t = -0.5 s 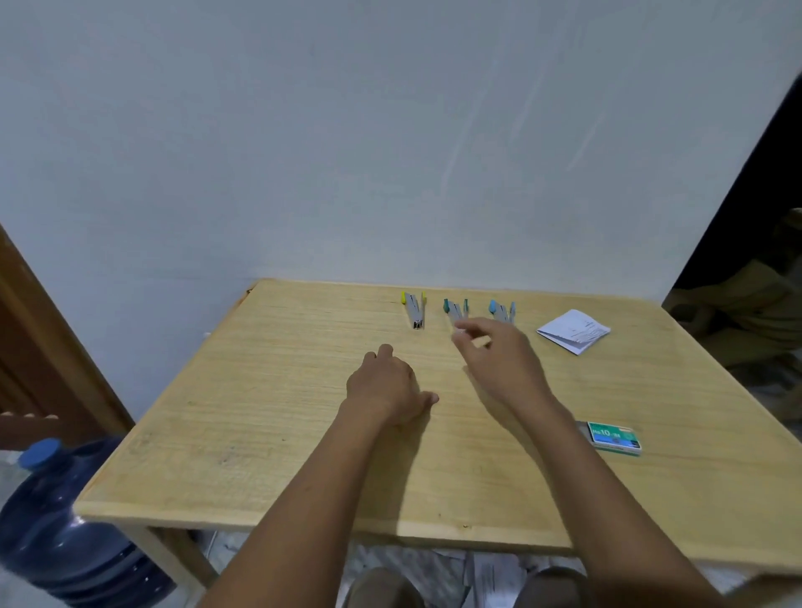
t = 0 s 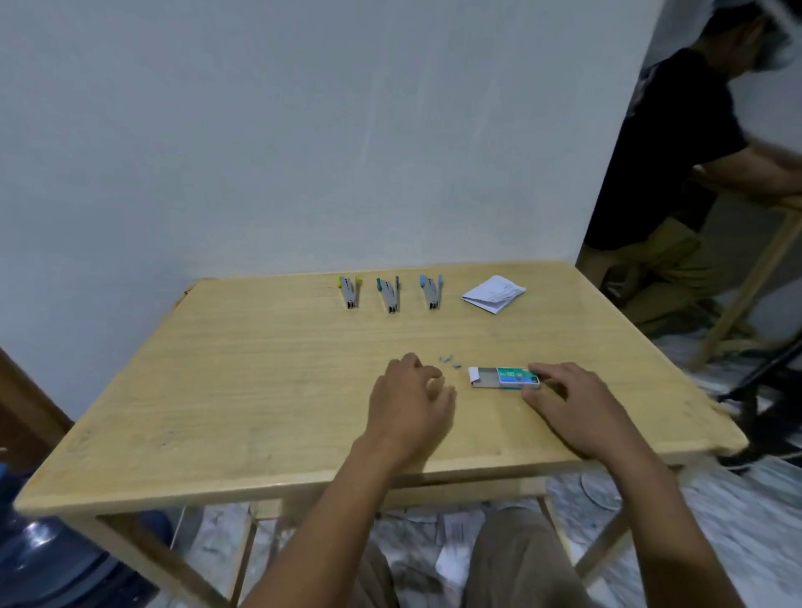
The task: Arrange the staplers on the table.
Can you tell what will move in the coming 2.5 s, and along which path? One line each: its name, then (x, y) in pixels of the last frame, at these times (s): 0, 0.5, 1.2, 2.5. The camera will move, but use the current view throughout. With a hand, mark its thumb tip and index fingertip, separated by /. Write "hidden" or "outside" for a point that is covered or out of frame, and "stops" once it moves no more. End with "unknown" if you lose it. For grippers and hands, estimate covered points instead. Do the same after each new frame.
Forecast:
green and blue staple box: (515, 377) (512, 379) (510, 382) (497, 398)
left hand: (451, 380)/(444, 378) (485, 391)/(482, 373) (461, 357)/(450, 344) (460, 411)/(468, 399)
right hand: (525, 387)/(527, 363) (523, 383)/(521, 363) (512, 383)/(511, 354) (477, 394)/(484, 381)

